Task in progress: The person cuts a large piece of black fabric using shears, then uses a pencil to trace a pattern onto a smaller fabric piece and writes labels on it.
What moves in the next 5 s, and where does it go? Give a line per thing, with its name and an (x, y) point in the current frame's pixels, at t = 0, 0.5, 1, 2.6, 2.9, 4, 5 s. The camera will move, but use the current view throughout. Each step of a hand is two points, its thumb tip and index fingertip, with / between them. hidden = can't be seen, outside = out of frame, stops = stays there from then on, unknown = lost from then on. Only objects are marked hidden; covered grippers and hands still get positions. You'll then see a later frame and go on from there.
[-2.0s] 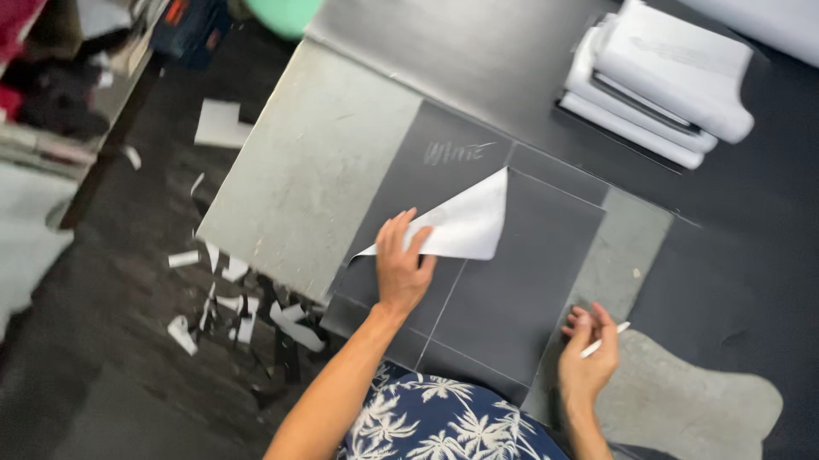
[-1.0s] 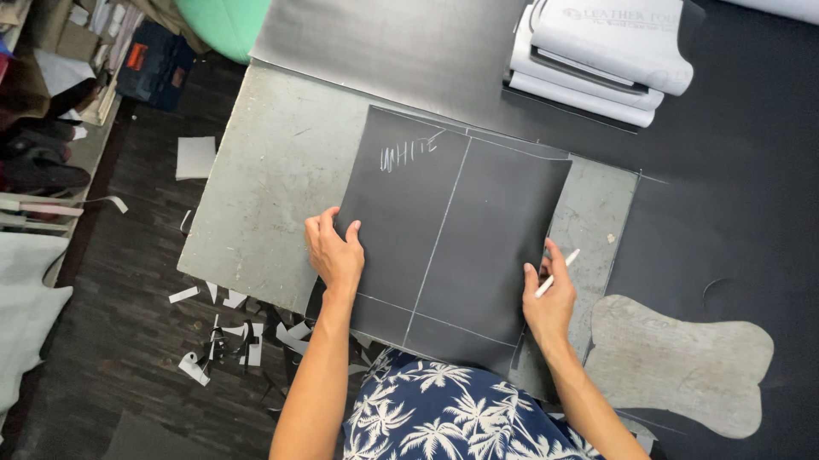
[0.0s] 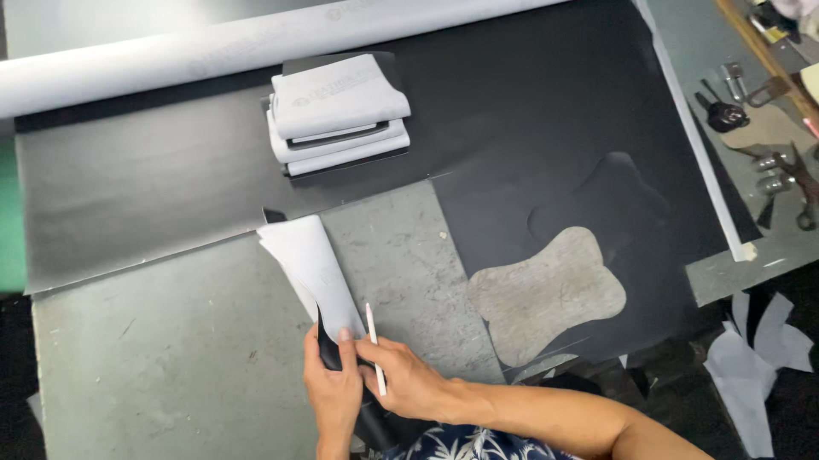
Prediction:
white marking pencil: (375, 348) (450, 293) (651, 199) hidden (570, 140) (602, 232) (562, 94)
chalk-marked black fabric rectangles: (326, 307) (401, 283) (638, 220) hidden hidden hidden hidden
grey bone-shaped template: (546, 294) (546, 294) (546, 294) (546, 294) (425, 345) (439, 285) (439, 285)
bone-shaped black fabric piece with white backing: (599, 211) (599, 211) (599, 211) (599, 211) (599, 211) (533, 267) (336, 261)
left hand: (339, 332)/(329, 320) (407, 314)/(406, 293) (641, 249)/(633, 228) (485, 306)/(453, 309) (472, 313)/(434, 309) (471, 299)/(468, 298) (314, 241)/(282, 234)
right hand: (362, 370)/(346, 347) (428, 312)/(415, 287) (638, 211)/(618, 200) (562, 96)/(555, 93) (556, 162)/(545, 155) (580, 248)/(579, 239) (543, 118)/(536, 98)

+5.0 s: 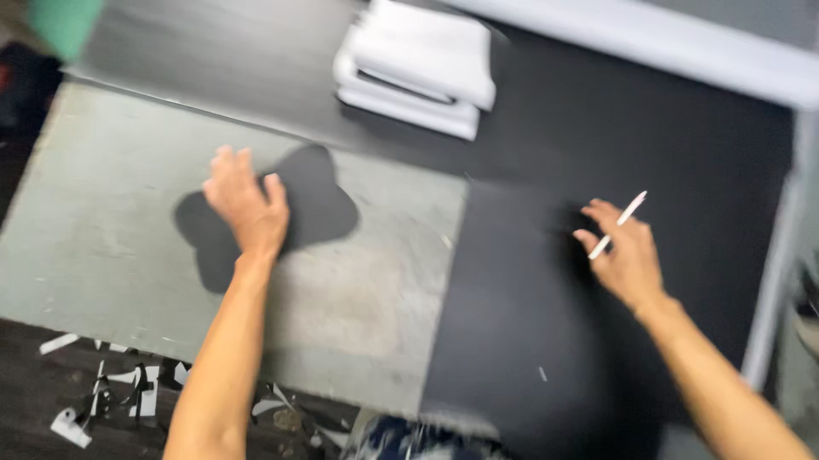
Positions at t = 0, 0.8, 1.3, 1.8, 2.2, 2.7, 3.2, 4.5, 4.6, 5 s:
white marking pencil: (617, 226) (548, 36) (534, 216) (517, 443) (598, 424) (594, 397) (563, 359) (702, 411) (685, 399) (706, 410)
bone-shaped black fabric piece with white backing: (271, 215) (316, 202) (316, 202) (316, 202) (311, 257) (463, 267) (623, 326) stops
large black fabric sheet: (589, 172) (569, 170) (549, 200) (525, 234) stops
long white ruler strip: (774, 281) (774, 281) (774, 281) (774, 281) (774, 281) (774, 281) (774, 281) (774, 281) (774, 281) (723, 331)
right hand: (578, 233)/(587, 209) (540, 38)/(545, 24) unknown

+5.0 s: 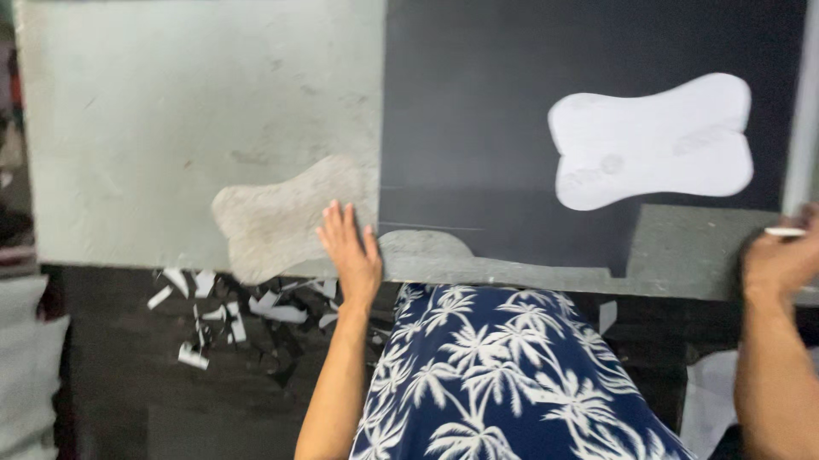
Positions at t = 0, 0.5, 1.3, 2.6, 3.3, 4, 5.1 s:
white marking pencil: (791, 231) (628, 210) (758, 197) outside outside (638, 140) (615, 183)
grey bone-shaped template: (292, 220) (223, 201) (552, 28) (764, 130) (793, 89) stops
bone-shaped black fabric piece with white backing: (650, 141) (636, 160) (641, 153) outside outside hidden hidden
long white ruler strip: (806, 109) (778, 138) stops
tan cardboard template with handwriting: outside outside outside outside outside (535, 164) (498, 175)
left hand: (371, 230)/(348, 204) (319, 214)/(292, 187) (424, 87)/(430, 63) (625, 166)/(606, 138) (635, 200)/(621, 174) (455, 164)/(441, 150) (459, 174)/(448, 154)
right hand: (763, 228)/(778, 217) (597, 204)/(620, 182) (694, 185)/(744, 172) outside outside (576, 140)/(588, 132) (581, 180)/(588, 160)

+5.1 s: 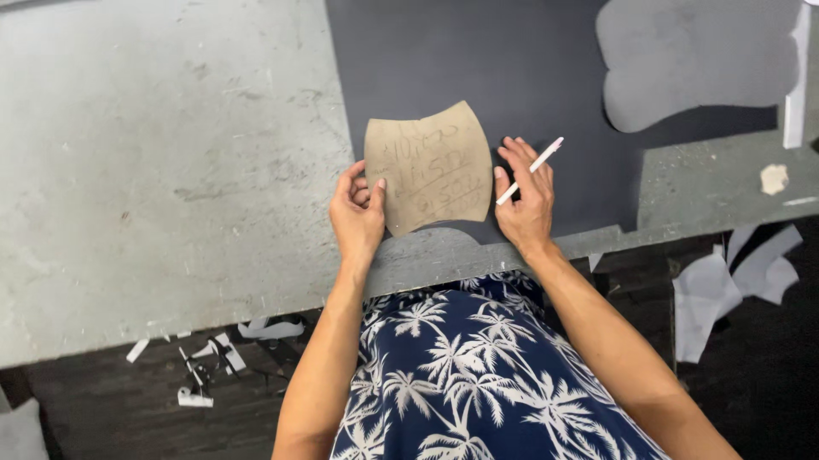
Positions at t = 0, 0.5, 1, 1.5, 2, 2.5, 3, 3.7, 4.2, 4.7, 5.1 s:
white marking pencil: (530, 170) (517, 185) (520, 165) (525, 165) (533, 163) (532, 162) (535, 160) (538, 161) (533, 166) outside outside
cylindrical metal weight: (755, 141) (755, 141) (755, 141) (755, 141) (755, 141) (755, 141) (755, 141) (755, 141) (755, 141) (755, 141) outside
cylindrical metal weight: (740, 168) (740, 168) (740, 168) (740, 168) (740, 168) (740, 168) (740, 168) (740, 168) (740, 168) (740, 168) (715, 153)
left hand: (381, 182)/(367, 163) (386, 184)/(377, 169) (374, 176)/(362, 164) (374, 178)/(358, 165) (372, 186)/(358, 163) (380, 192)/(363, 160) (382, 195)/(365, 160) (383, 197)/(368, 160) (385, 202)/(368, 163) (390, 207)/(368, 165) (402, 222)/(382, 198)
right hand: (498, 170)/(501, 150) (495, 184)/(494, 167) (478, 182)/(484, 156) (476, 188)/(482, 162) (482, 185)/(487, 161) (481, 186)/(485, 163) (484, 183)/(488, 165) (483, 180)/(489, 165) (495, 178)/(500, 163) outside outside

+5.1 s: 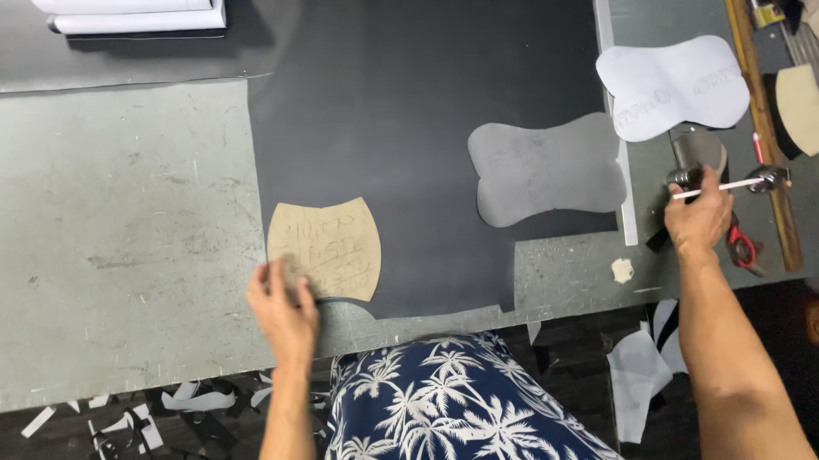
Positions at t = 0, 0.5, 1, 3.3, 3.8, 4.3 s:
white marking pencil: (717, 188) (570, 175) (343, 221) (501, 201) stops
cylindrical metal weight: (682, 176) (527, 173) (311, 225) (342, 338) (334, 348) (334, 279)
cylindrical metal weight: (619, 182) (528, 195) hidden (417, 271) stops
left hand: (303, 278)/(281, 256) (338, 290)/(315, 257) (320, 291)/(302, 251) (332, 338)/(316, 340) (321, 341)/(303, 349) (330, 278)/(312, 266)
right hand: (672, 189)/(704, 169) (523, 186)/(535, 171) (318, 248)/(316, 209) unknown

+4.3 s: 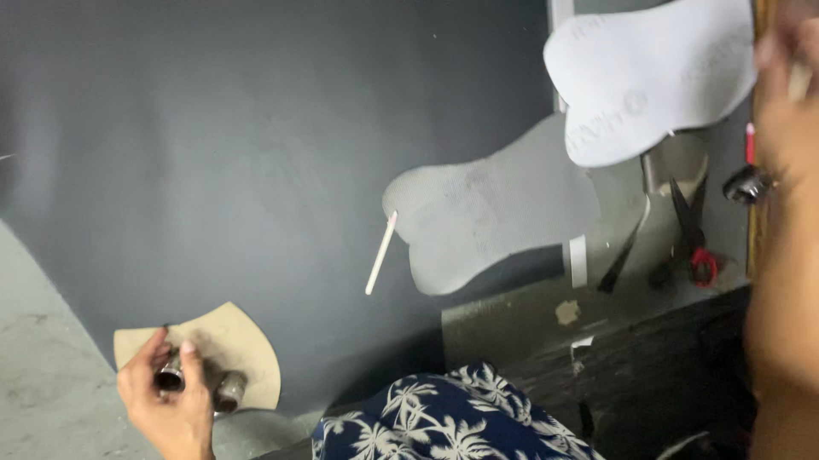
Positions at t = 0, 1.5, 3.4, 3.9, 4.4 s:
cylindrical metal weight: (170, 374) (155, 320) (174, 366) (172, 359) (187, 331)
shears with red and black handles: (691, 240) (573, 314) (518, 262) stops
left hand: (191, 350)/(167, 339) (177, 322)/(166, 293) (204, 335)/(181, 342) (203, 329)/(180, 331) (214, 314)/(195, 306)

